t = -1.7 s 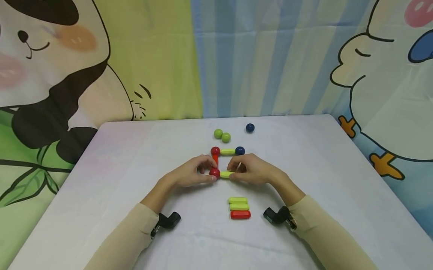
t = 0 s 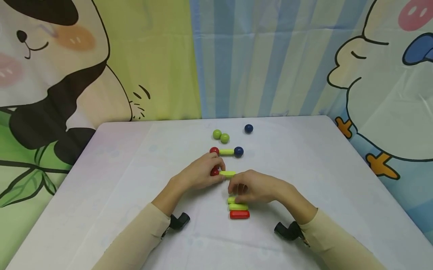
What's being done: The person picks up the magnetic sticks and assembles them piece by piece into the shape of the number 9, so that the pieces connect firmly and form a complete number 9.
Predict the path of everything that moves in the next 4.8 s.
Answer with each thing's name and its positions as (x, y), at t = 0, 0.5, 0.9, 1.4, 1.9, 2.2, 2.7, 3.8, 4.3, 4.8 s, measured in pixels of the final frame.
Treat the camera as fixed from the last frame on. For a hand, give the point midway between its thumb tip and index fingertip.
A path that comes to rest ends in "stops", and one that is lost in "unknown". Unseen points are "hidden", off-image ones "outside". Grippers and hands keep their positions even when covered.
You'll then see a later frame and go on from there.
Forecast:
yellow-green magnetic stick: (236, 200) (238, 199) (242, 196) (238, 178) (241, 167) (240, 163) (241, 165) (240, 163) stops
left hand: (222, 176) (220, 176) (221, 176) (221, 175) (221, 175) (221, 176) (222, 175) (223, 153) stops
right hand: (231, 200) (236, 200) (238, 200) (234, 180) (237, 167) (237, 162) (238, 163) (238, 161) stops

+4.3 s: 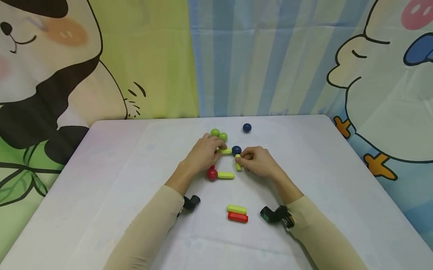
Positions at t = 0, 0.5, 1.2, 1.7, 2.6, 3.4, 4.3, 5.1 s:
dark blue magnetic ball: (247, 127) (247, 127) (247, 127) (247, 127) (247, 127) (247, 131) (251, 149) (250, 166)
left hand: (222, 152) (221, 152) (221, 153) (220, 159) (220, 181) (222, 181) (224, 178) (225, 176)
right hand: (236, 160) (236, 160) (236, 161) (238, 158) (243, 134) (242, 135) (248, 149) (246, 167)

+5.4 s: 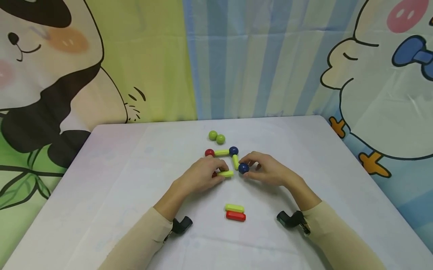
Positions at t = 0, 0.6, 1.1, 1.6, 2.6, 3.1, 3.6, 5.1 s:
dark blue magnetic ball: (244, 169) (238, 173) (236, 175) stops
left hand: (224, 176) (223, 176) (230, 178) (229, 179) (227, 179) (227, 179) (220, 166) (209, 162)
right hand: (241, 170) (236, 175) (234, 177) (235, 164) (233, 162) (232, 163) (232, 162) (231, 169)

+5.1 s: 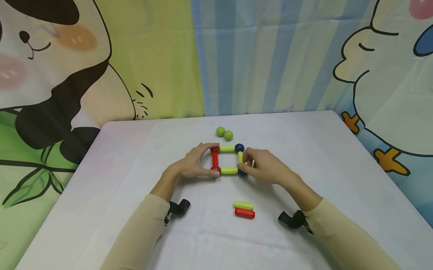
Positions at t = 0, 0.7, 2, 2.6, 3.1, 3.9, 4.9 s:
yellow-green magnetic stick: (244, 205) (244, 205) (249, 204) (247, 190) (245, 186) stops
right hand: (240, 167) (237, 192) (245, 209) (245, 191) (243, 187) (243, 185) (243, 170)

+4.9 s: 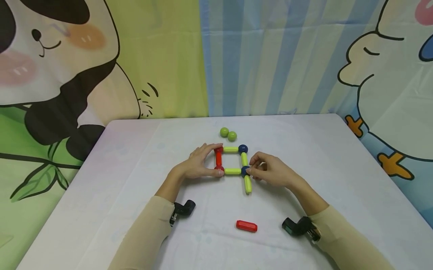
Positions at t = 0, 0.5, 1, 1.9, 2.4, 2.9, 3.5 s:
left hand: (220, 159) (222, 158) (222, 142) (222, 148) (220, 160) (220, 165) (220, 165)
right hand: (247, 171) (244, 170) (242, 171) (243, 146) (235, 134) (231, 130) (230, 137)

